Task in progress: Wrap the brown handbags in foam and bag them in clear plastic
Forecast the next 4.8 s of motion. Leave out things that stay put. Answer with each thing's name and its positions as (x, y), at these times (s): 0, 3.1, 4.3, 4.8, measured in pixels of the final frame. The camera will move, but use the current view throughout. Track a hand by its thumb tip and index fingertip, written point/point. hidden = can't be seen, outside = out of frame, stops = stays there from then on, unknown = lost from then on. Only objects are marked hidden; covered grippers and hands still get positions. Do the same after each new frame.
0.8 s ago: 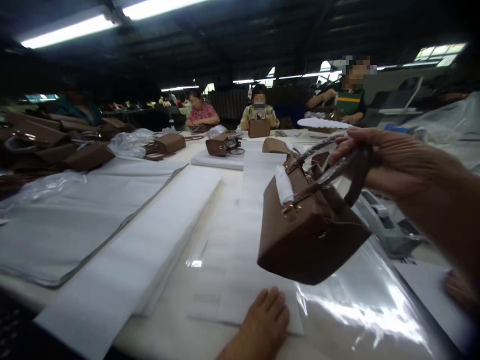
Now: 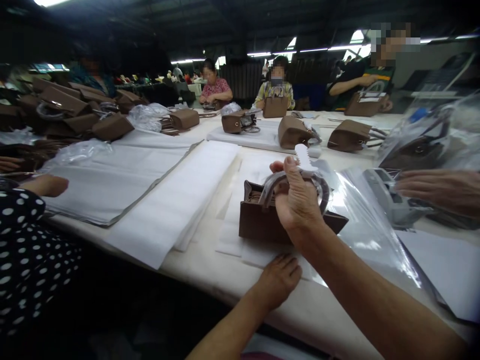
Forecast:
brown handbag: (281, 218) (308, 257) stops
white foam sheet: (251, 180) (295, 144) (299, 145) (310, 165)
right hand: (289, 161)/(283, 168) (326, 117)/(308, 113) (318, 136)/(301, 124) (328, 161)/(318, 163)

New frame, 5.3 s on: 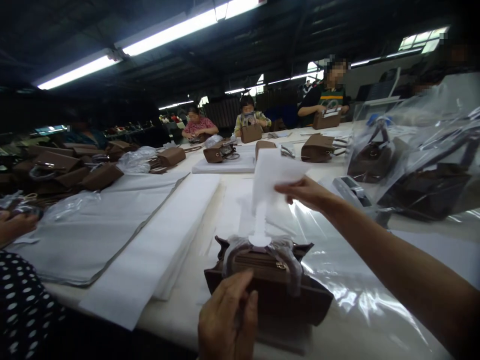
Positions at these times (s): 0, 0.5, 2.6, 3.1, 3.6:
brown handbag: (271, 286) (271, 286) hidden hidden (306, 257)
white foam sheet: (271, 190) (257, 194) (287, 231) (287, 167) (275, 328)
left hand: (249, 296)/(253, 271) (215, 282)/(212, 264) (283, 183)/(280, 185) (238, 195)/(241, 195) (244, 327)/(256, 309)
right hand: (275, 187)/(276, 189) (294, 223)/(278, 198) unknown

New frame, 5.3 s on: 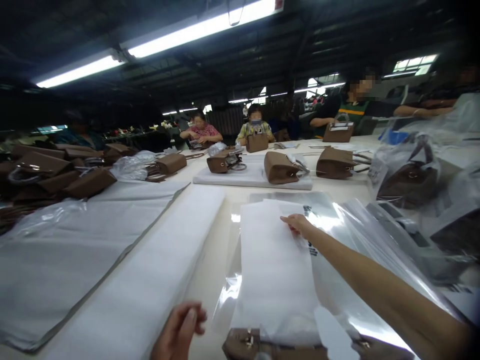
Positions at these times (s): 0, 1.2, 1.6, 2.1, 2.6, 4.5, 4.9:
brown handbag: (289, 348) (289, 348) (289, 348) outside outside (285, 316) (299, 307)
white foam sheet: (274, 262) (285, 260) (298, 272) (306, 322) (328, 344) (314, 250) (305, 247)
left hand: (204, 286)/(205, 281) (265, 196)/(252, 182) (265, 202)/(248, 190) unknown
right hand: (284, 216)/(283, 219) (265, 226)/(258, 221) (274, 220)/(263, 193) (321, 289)/(305, 287) outside/(353, 355) (302, 242)/(302, 246) unknown

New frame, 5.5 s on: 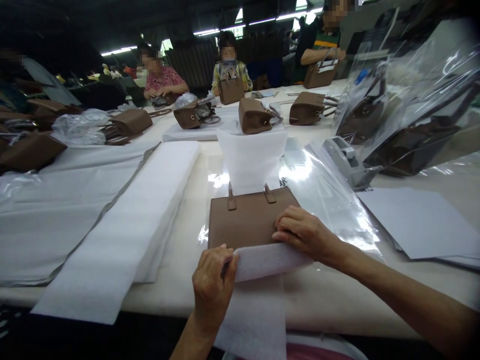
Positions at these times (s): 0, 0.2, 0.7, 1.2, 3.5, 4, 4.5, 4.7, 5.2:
white foam sheet: (253, 165) (252, 164) (256, 159) (260, 150) hidden hidden (250, 213) (247, 214) (245, 216)
piece of clear tape: hidden hidden hidden hidden hidden (380, 174) (358, 185) (301, 223) (284, 241)
left hand: (234, 259)/(234, 258) (235, 257)/(234, 255) (266, 261)/(275, 260) (272, 173)/(265, 144) unknown
right hand: (278, 233)/(282, 235) (291, 255)/(292, 245) (286, 242)/(288, 242) (280, 262)/(270, 246) (364, 147)/(363, 152) (386, 169)/(387, 175) (358, 185)/(361, 193) (308, 216)/(311, 228) (286, 237)/(294, 251)

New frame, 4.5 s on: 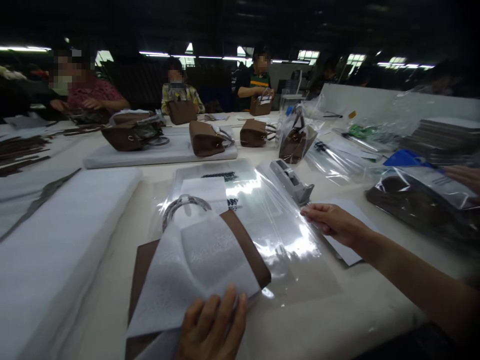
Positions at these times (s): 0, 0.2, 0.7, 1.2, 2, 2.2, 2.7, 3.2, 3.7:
brown handbag: (197, 275) (192, 285) (190, 286) (190, 284) (202, 287) (204, 284) (197, 289) (201, 282) (195, 279)
white foam sheet: (197, 270) (192, 273) (191, 274) (189, 276) (196, 277) (199, 273) (194, 275) stops
piece of clear tape: (300, 212) (253, 280) (240, 303) (257, 297) hidden hidden hidden hidden hidden
left hand: (233, 325)/(245, 305) (229, 330)/(244, 306) (234, 324)/(244, 309) (238, 327)/(248, 303) outside outside (142, 335)/(148, 334) (141, 322)/(141, 309) (139, 316)/(143, 302)
right hand: (300, 212)/(304, 219) (258, 271)/(265, 281) (240, 298)/(252, 315) (248, 304)/(266, 299) outside/(163, 272) (172, 314)/(161, 262) (160, 351)/(132, 316) (175, 354)/(139, 341) (177, 358)/(150, 359)

